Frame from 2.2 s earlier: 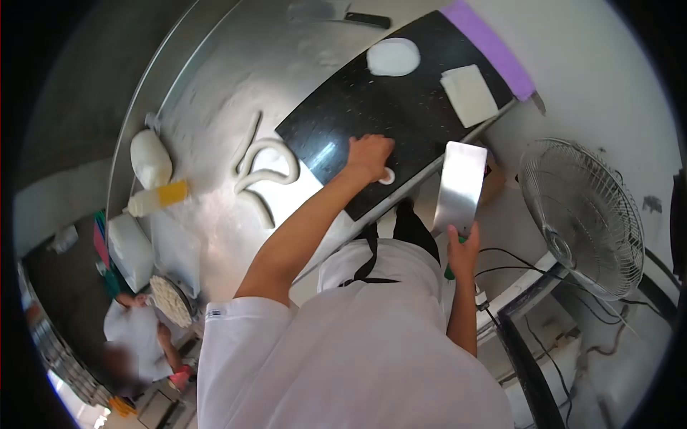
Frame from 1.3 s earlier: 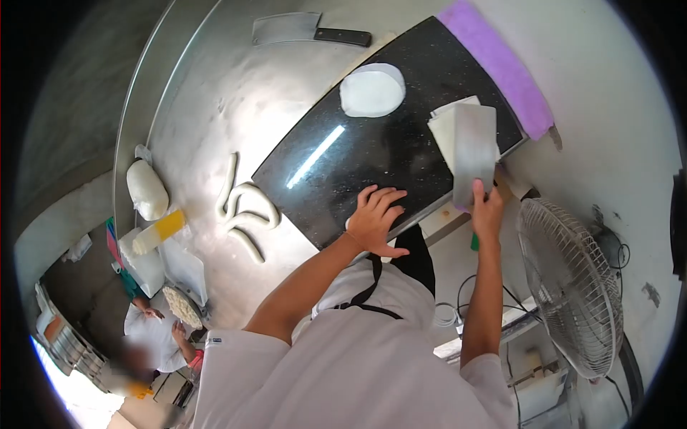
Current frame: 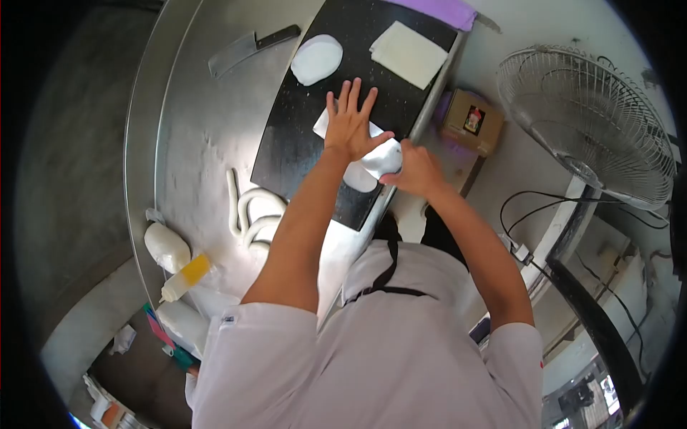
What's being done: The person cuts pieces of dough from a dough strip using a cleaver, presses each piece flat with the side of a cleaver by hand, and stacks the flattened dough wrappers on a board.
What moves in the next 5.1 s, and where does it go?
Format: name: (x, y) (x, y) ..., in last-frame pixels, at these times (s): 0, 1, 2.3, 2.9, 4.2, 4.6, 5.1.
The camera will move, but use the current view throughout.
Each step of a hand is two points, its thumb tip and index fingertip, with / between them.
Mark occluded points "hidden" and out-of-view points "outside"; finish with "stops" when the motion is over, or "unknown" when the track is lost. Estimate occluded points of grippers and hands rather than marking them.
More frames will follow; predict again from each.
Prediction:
green-handled cleaver: (376, 153) (374, 179) (389, 155) (387, 129) (415, 124) (369, 217) (376, 159)
white dough piece: (361, 176) (361, 176) (361, 176) (361, 176) (362, 172) (358, 169) (326, 67)
left hand: (391, 137)/(376, 91) (397, 177)/(406, 123) (406, 147)/(393, 94) (400, 124)/(408, 75) (368, 149)/(376, 151) (348, 159)/(358, 154) (322, 67)/(319, 55)
right hand: (384, 186)/(402, 158) (383, 209)/(402, 180) (413, 183)/(417, 147) (396, 165)/(414, 133) (426, 152)/(434, 133) (388, 241)/(399, 222) (409, 174)/(413, 159)

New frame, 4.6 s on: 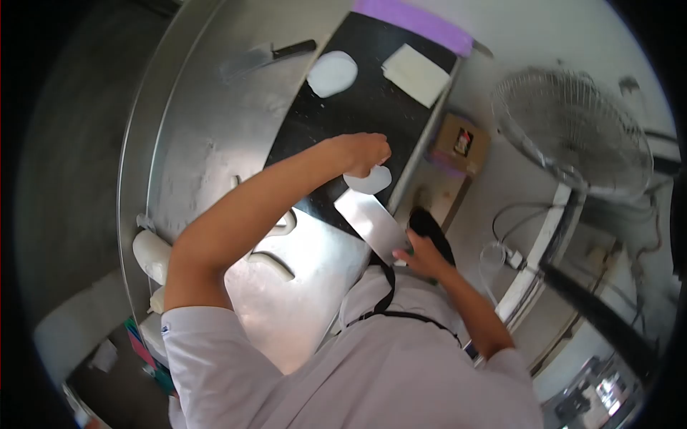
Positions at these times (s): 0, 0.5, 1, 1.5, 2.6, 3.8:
green-handled cleaver: (375, 227) (385, 170) (388, 156) (363, 158) (285, 283) (433, 150)
long white dough strip: (281, 228) (281, 228) (281, 228) (252, 225) (262, 227) (262, 227)
white dough piece: (368, 178) (346, 79) (328, 78) stops
white dough piece: hidden hidden hidden hidden (276, 295) (358, 193)
left hand: (361, 167)/(371, 163) (343, 78)/(340, 68) (307, 95)/(293, 92) (286, 269)/(271, 271) (278, 298)/(269, 298) (358, 195)/(352, 185)
right hand: (395, 250)/(404, 232) (416, 183)/(419, 170) (424, 166)/(421, 151) (398, 164)/(395, 153) (304, 288)/(301, 275) (436, 186)/(442, 171)

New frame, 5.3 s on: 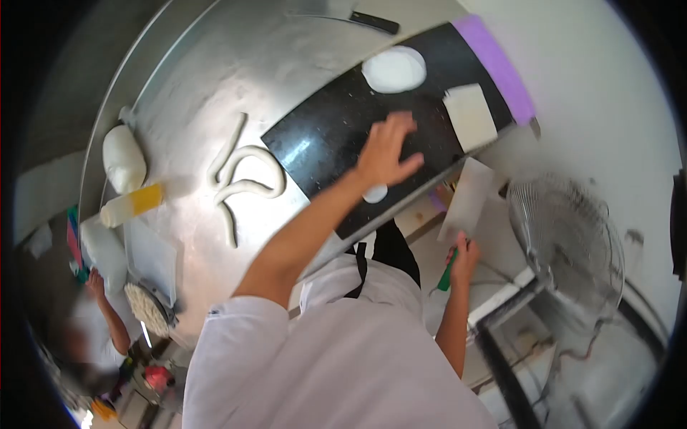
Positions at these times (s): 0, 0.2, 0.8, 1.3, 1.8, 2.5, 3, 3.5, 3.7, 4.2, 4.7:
green-handled cleaver: (465, 207) (442, 249) (379, 206) (376, 198) (385, 187) (387, 184) (391, 200) (410, 177) (412, 167) (398, 187) (408, 166)
left hand: (420, 158)/(414, 123) (434, 147)/(422, 106) (396, 196)/(399, 150) (401, 197)/(422, 152) (407, 198)/(440, 162) (411, 189)/(443, 151) (410, 203)/(436, 161) (430, 182)/(445, 133) (428, 166)/(446, 119) (409, 187)/(437, 148) (425, 174)/(458, 144)
right hand: (460, 226)/(456, 241) (437, 267)/(431, 277) (378, 233)/(402, 213) (368, 223)/(401, 201) (369, 220)/(404, 202) (383, 220)/(413, 202) (389, 230)/(421, 200) (418, 214)/(441, 187) (417, 202)/(440, 172) (398, 220)/(421, 192) (401, 201)/(429, 182)

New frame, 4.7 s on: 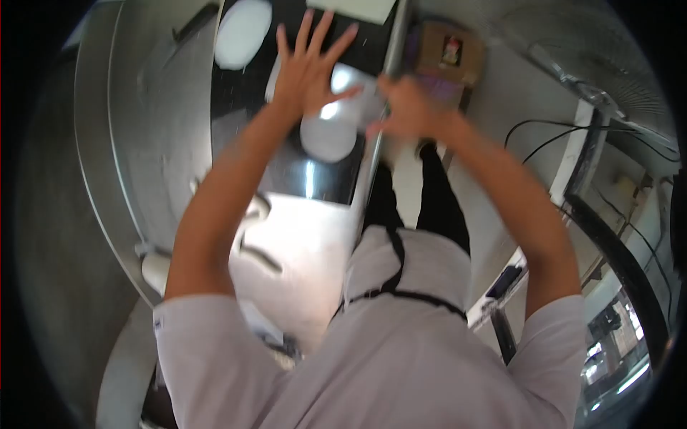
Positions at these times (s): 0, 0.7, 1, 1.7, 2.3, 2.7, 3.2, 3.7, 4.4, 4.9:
green-handled cleaver: (339, 92) (413, 200) (388, 67) (358, 162) (344, 100) (332, 103) (273, 196) (284, 270) (292, 194) (417, 96)
long white dough strip: (254, 219) (254, 219) (254, 219) (254, 219) (254, 219) (254, 219) (229, 227) (235, 218) stops
white dough piece: (328, 137) (330, 144) (326, 145) (280, 63) (237, 39) stops
white dough piece: hidden hidden hidden hidden hidden hidden hidden (280, 294) (268, 283) (329, 160)
left hand: (364, 84)/(359, 26) (332, 112)/(343, 109) (326, 122)/(333, 116) (275, 85)/(270, 57) (207, 34)/(185, 27) (177, 223)/(164, 219) (268, 267)/(257, 269) (289, 282)/(278, 285) (278, 263)/(269, 263) (326, 159)/(310, 139)
right hand: (370, 128)/(385, 84) (435, 230)/(441, 216) (419, 102)/(422, 81) (390, 188)/(402, 170) (392, 109)/(401, 95) (376, 108)/(372, 91) (308, 202)/(302, 185) (302, 267)/(290, 255) (328, 215)/(325, 189) (437, 136)/(439, 123)

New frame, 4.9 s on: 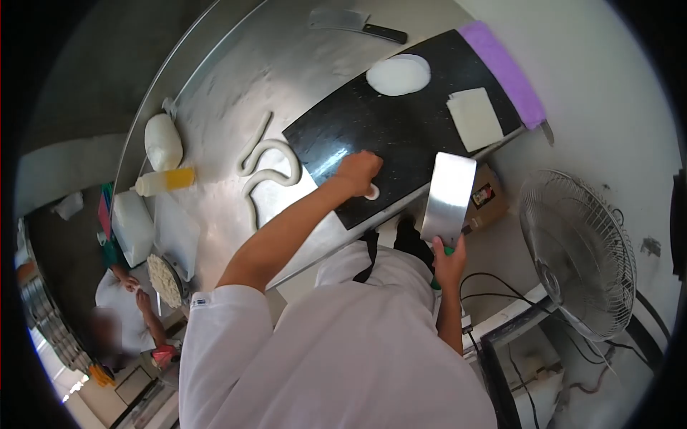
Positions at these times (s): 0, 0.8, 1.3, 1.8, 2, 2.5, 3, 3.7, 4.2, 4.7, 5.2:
green-handled cleaver: (448, 204) (483, 150) (444, 243) (377, 204) (390, 185) (399, 178) (395, 175) (405, 180) (410, 166) (411, 165) (438, 146)
white dough piece: (371, 192) (362, 175) (368, 181) (375, 188) stops
left hand: (367, 189)/(371, 170) (410, 204)/(404, 169) (413, 162)/(402, 132) (392, 206)/(393, 157) (414, 181)/(421, 132) (420, 183)/(445, 141) (413, 184)/(445, 148) (422, 188)/(439, 141) (430, 171)/(442, 121) (431, 167)/(451, 122) (424, 160)/(454, 144)
right hand: (439, 234)/(445, 228) (484, 167)/(483, 178) (434, 257)/(430, 272) (370, 237)/(394, 223) (387, 215)/(414, 203) (390, 205)/(421, 198) (377, 207)/(410, 200) (402, 216)/(431, 192) (414, 203)/(440, 175) (407, 197)/(438, 180) (430, 174)/(444, 170)

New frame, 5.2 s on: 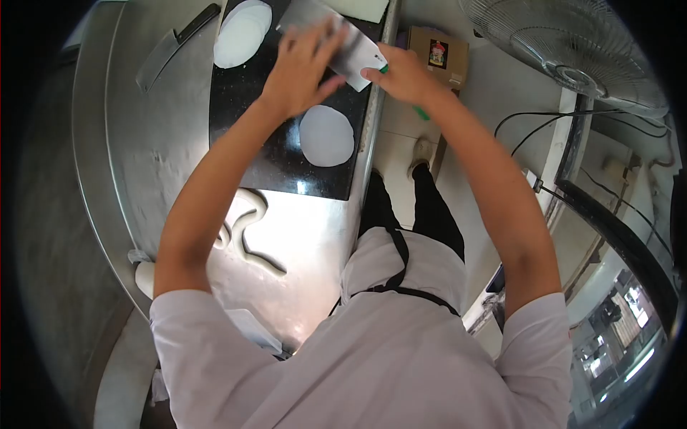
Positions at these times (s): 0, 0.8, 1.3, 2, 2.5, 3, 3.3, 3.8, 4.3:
green-handled cleaver: (341, 47) (421, 133) (359, 122) (380, 104) (350, 198) (355, 180) (340, 145) (317, 128) (278, 261)
long white dough strip: (249, 219) (249, 219) (249, 219) (249, 219) (249, 219) (249, 219) (249, 219) (249, 219) (233, 210)
white dough piece: (326, 136) (327, 151) (327, 152) (326, 153) (315, 144) (255, 69) (235, 44) stops
left hand: (340, 72)/(347, 27) (325, 123)/(333, 114) (331, 124)/(343, 117) (312, 131)/(318, 127) (300, 135)/(313, 121) (257, 68)/(250, 51) (226, 53)/(214, 53) (244, 256)/(237, 256) (283, 288)/(273, 288)
right hand: (363, 77)/(372, 61) (438, 171)/(444, 152) (381, 154)/(388, 132) (401, 143)/(407, 122) (385, 217)/(391, 194) (392, 207)/(400, 192) (387, 162)/(392, 147) (370, 129)/(365, 110) (300, 251)/(290, 238)

